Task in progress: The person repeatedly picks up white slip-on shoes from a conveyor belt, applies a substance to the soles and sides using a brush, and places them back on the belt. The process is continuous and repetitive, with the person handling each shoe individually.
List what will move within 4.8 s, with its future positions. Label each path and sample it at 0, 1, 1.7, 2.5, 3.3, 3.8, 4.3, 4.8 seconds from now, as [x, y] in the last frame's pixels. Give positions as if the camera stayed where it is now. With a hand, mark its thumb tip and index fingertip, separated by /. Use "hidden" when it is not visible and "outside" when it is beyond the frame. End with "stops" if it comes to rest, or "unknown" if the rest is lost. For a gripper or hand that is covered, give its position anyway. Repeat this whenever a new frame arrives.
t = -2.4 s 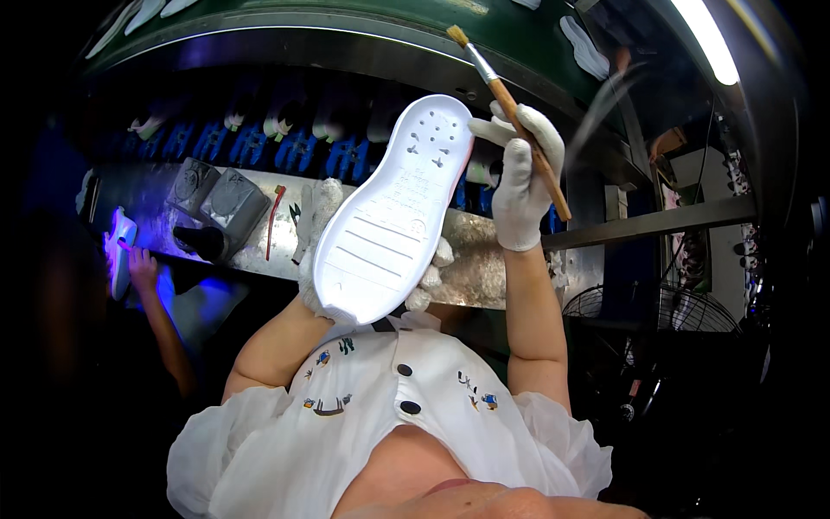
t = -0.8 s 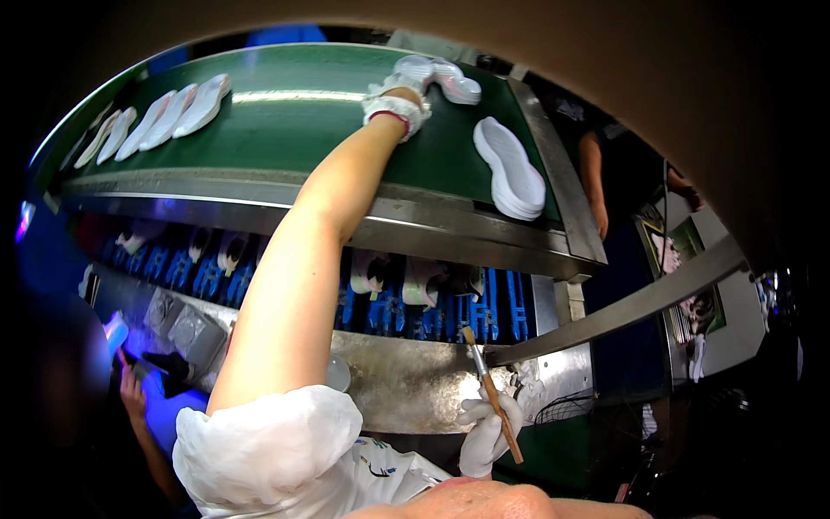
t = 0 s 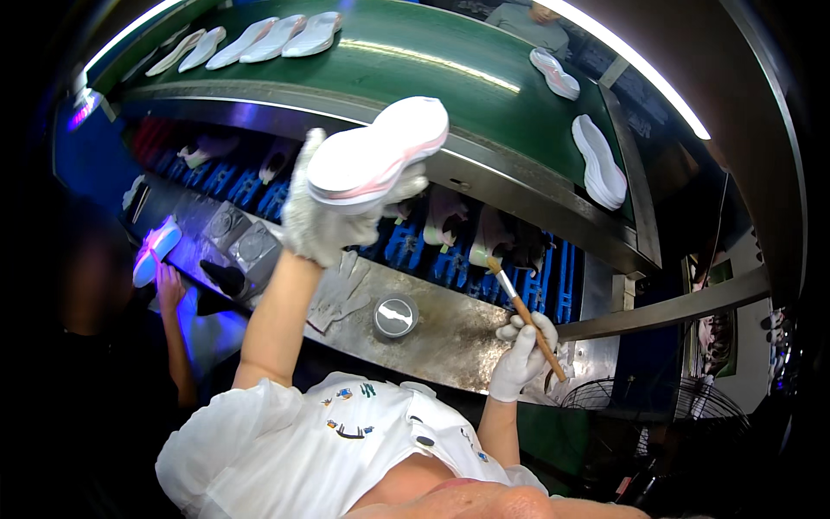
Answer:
wooden-handled brush: [525, 315] [514, 309] [516, 294] [552, 329] [541, 155] [515, 147] [530, 154] [542, 162]
white sole with pink trim: [379, 152] [420, 258] [420, 270] [390, 228] [368, 84] [354, 9] stops
white sole with pink trim: [241, 43] [241, 43] [241, 43] [241, 43] [241, 43] [241, 43] [241, 43] [249, 24]
left hand: [318, 135]/[384, 144] [416, 298]/[414, 235] [408, 299]/[412, 248] [348, 223]/[381, 215] [332, 84]/[351, 96] [352, 4]/[351, 8] [210, 76]/[193, 67] [226, 39]/[220, 44]
right hand: [530, 328]/[536, 313] [509, 304]/[510, 293] [505, 285]/[505, 275] [576, 330]/[571, 317] [534, 157]/[542, 134] [505, 148]/[509, 131] [522, 157]/[526, 139] [536, 164]/[541, 148]

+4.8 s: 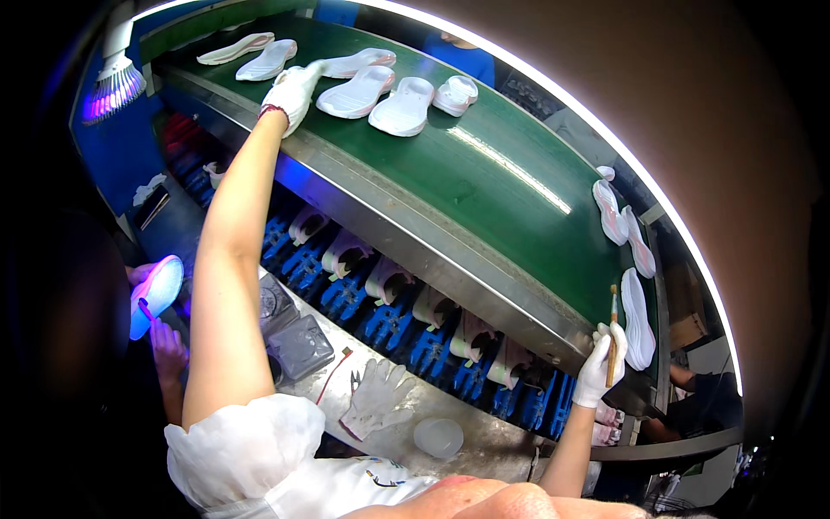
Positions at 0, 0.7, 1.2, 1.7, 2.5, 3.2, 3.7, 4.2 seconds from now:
wooden-handled brush: [612, 337] [613, 338] [609, 332] [608, 461] [602, 475] [586, 491] [580, 482] [578, 491]
white sole with pink trim: [402, 106] [414, 99] [439, 89] stops
white sole with pink trim: [635, 318] [635, 318] [635, 318] [630, 311] [578, 342] [518, 425] [511, 443] [508, 446]
white sole with pink trim: [355, 92] [401, 71] stops
left hand: [326, 73]/[311, 72] [425, 132]/[403, 133] [423, 147]/[409, 141] [629, 377]/[642, 341] [579, 328]/[612, 350] [532, 470]/[523, 417] [517, 485]/[504, 428] [517, 475]/[506, 428]
right hand: [607, 338]/[614, 324] [608, 339]/[616, 326] [602, 330]/[610, 319] [599, 474]/[609, 452] [604, 489]/[610, 467] [583, 490]/[587, 483] [577, 478]/[580, 470] [568, 486]/[569, 479]

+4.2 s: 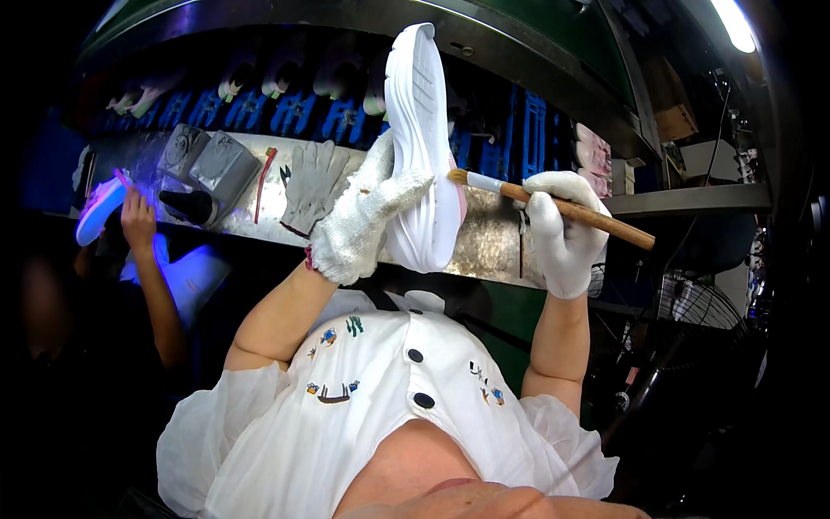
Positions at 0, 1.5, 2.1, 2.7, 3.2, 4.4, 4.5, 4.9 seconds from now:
wooden-handled brush: [550, 204] [550, 256] [519, 230] [497, 238] [432, 211] [432, 217] [438, 223] [493, 196]
white sole with pink trim: hidden outside outside outside hidden hidden outside [360, 64]
left hand: [431, 172]/[418, 132] outside outside outside outside outside outside [315, 78]/[386, 65]
right hand: [529, 193]/[528, 183] [552, 254]/[546, 249] [519, 227]/[517, 221] [497, 235]/[496, 227] [422, 211]/[422, 203] [418, 215]/[423, 206] [418, 216]/[422, 207] [485, 188]/[484, 183]

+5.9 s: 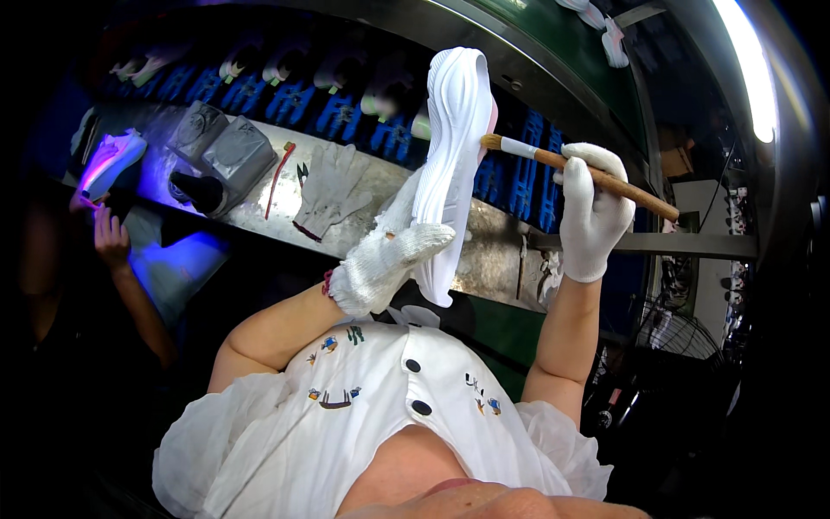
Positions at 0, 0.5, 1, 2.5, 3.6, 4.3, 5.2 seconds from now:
wooden-handled brush: [580, 170] [597, 135] [572, 178] [544, 256] [523, 248] [595, 204] [613, 151]
white sole with pink trim: [450, 171] [452, 189] [426, 168] outside stops
white sole with pink trim: hidden hidden hidden outside outside [448, 114] [455, 192]
left hand: [448, 229]/[446, 179] [435, 247]/[442, 197] [385, 190]/[437, 174] outside outside [430, 100]/[480, 104] [421, 197]/[467, 186]
right hand: [570, 159]/[566, 150] [588, 122]/[583, 114] [555, 165]/[554, 157] [556, 257]/[549, 251] [534, 243]/[529, 237] [606, 206]/[602, 192] [615, 143]/[604, 134]

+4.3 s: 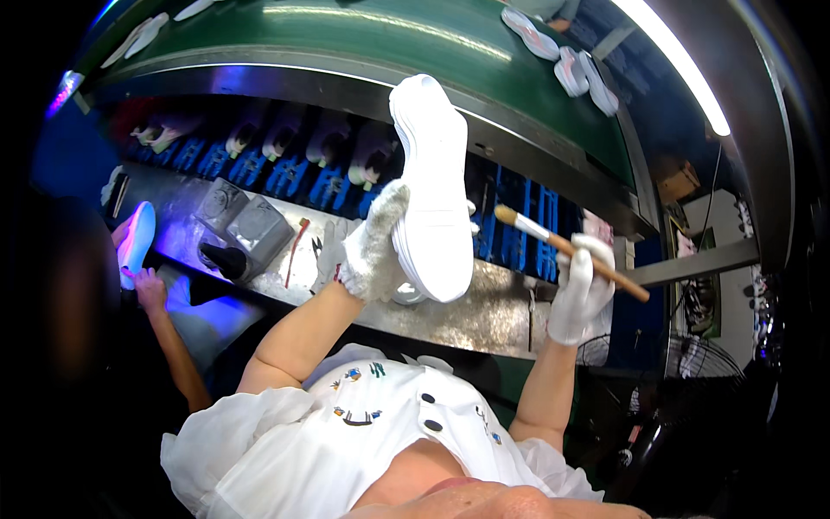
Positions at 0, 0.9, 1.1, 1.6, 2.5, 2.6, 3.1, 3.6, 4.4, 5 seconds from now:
wooden-handled brush: [571, 250] [575, 197] [578, 190] [566, 237] [567, 260] [567, 264] [561, 297] [538, 282] [532, 278] [571, 248]
white sole with pink trim: [432, 188] [439, 258] [433, 261] [410, 242] outside stops
white sole with pink trim: [571, 71] [571, 71] [571, 71] [571, 71] [571, 71] [571, 71] [561, 80] [456, 45] [359, 43] [427, 198]
left hand: [394, 187]/[449, 178] [397, 268]/[450, 252] [390, 268]/[456, 261] [350, 212]/[441, 226] [444, 20]/[426, 16] [453, 17]/[440, 16] [573, 114]/[548, 85] [434, 30]/[434, 13] [311, 66]/[324, 36] [406, 198]/[453, 193]
right hand: [581, 250]/[577, 237] [574, 189]/[565, 182] [577, 181]/[570, 175] [582, 228]/[568, 218] [576, 280]/[575, 252] [576, 284]/[575, 257] [566, 312]/[565, 290] [544, 295]/[538, 274] [543, 288]/[537, 266] [580, 250]/[575, 236]

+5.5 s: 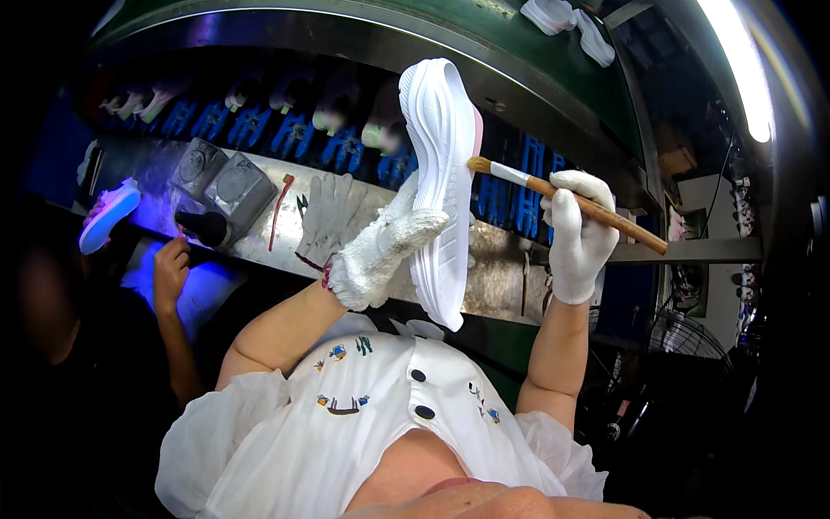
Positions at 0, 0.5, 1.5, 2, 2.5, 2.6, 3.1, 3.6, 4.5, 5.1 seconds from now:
wooden-handled brush: [568, 199] [588, 161] [604, 170] [492, 141] [566, 233] [566, 240] [550, 235] [551, 249] [570, 257] [578, 261]
white sole with pink trim: [441, 192] [447, 221] [374, 200] [373, 204] outside stops
white sole with pink trim: [549, 14] [549, 14] [549, 14] [549, 14] [549, 14] [551, 2] outside outside stops
white sole with pink trim: hidden hidden hidden outside outside outside [522, 8] [517, 18] [501, 13] [480, 44]
left hand: [438, 216]/[449, 194] [434, 252]/[450, 214] [332, 166]/[442, 219] [331, 159]/[442, 211] outside [535, 2]/outside outside [471, 36]/[465, 8] [464, 35]/outside [420, 13]/[425, 6]
right hand: [554, 192]/[555, 176] [571, 152]/[568, 143] [603, 170]/[602, 133] [463, 157]/[480, 116] [545, 237]/[560, 213] [546, 245]/[561, 223] [531, 240]/[541, 220] [533, 254]/[544, 234] [583, 271]/[577, 237] [586, 266]/[583, 246]

